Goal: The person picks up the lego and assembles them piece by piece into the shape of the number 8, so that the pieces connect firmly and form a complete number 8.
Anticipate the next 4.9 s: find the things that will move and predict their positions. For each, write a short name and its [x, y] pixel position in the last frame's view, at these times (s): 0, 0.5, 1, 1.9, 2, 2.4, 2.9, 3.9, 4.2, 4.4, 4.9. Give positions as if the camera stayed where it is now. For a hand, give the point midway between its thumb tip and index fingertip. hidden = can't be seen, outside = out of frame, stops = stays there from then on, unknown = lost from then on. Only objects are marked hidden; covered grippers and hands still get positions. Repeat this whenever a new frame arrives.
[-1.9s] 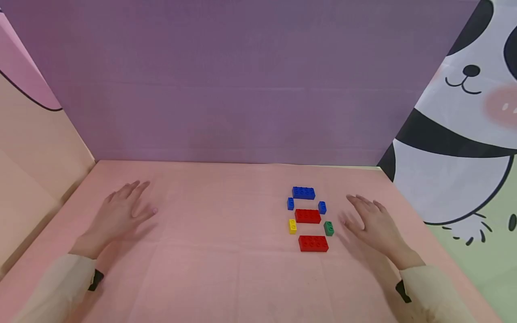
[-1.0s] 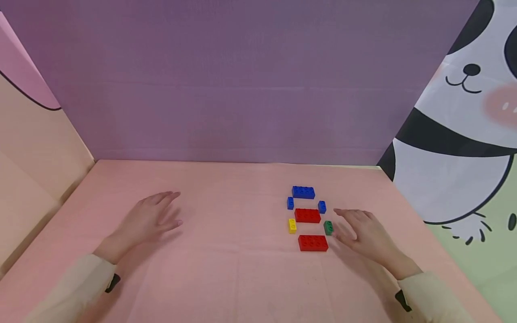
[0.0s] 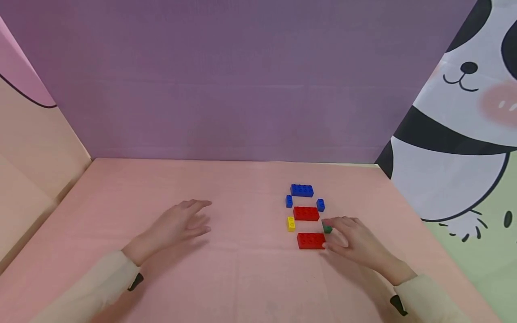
left hand: [223, 214] [237, 218] [253, 223] [271, 225] [274, 225] [284, 222] [291, 215] [300, 220] stops

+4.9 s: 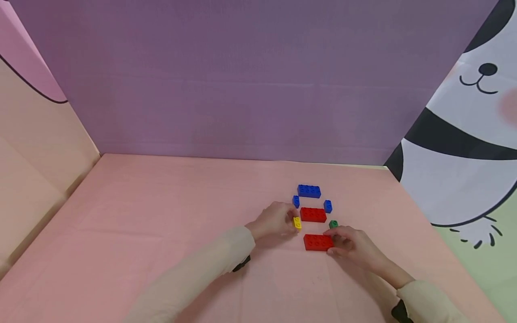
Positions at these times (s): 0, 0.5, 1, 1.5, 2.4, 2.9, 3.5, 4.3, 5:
small yellow lego brick: [297, 223] [297, 224] [301, 223] [307, 231] [311, 237] stops
left hand: [306, 224] [306, 226] [310, 225] [315, 231] [320, 236] stops

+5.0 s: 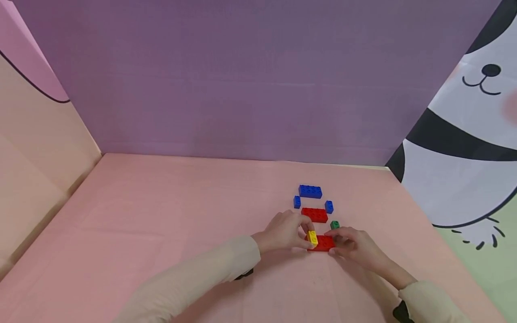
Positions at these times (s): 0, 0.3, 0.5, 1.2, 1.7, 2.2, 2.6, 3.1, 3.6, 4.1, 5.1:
right hand: [334, 240] [334, 241] [334, 241] [334, 240] [335, 239] [340, 230] [343, 220] [344, 221] [343, 226] [342, 225] [340, 222]

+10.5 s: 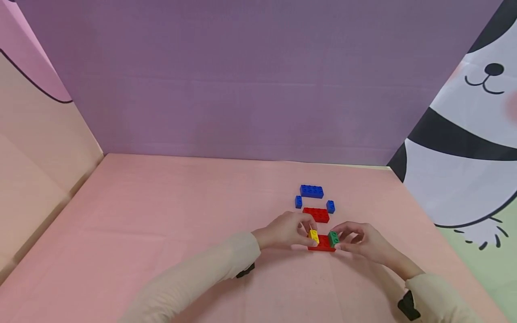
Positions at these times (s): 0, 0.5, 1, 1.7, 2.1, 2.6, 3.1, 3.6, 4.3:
left hand: [323, 236] [321, 234] [318, 220] [319, 211] [318, 211] [317, 212] [318, 212] [319, 214] [317, 217]

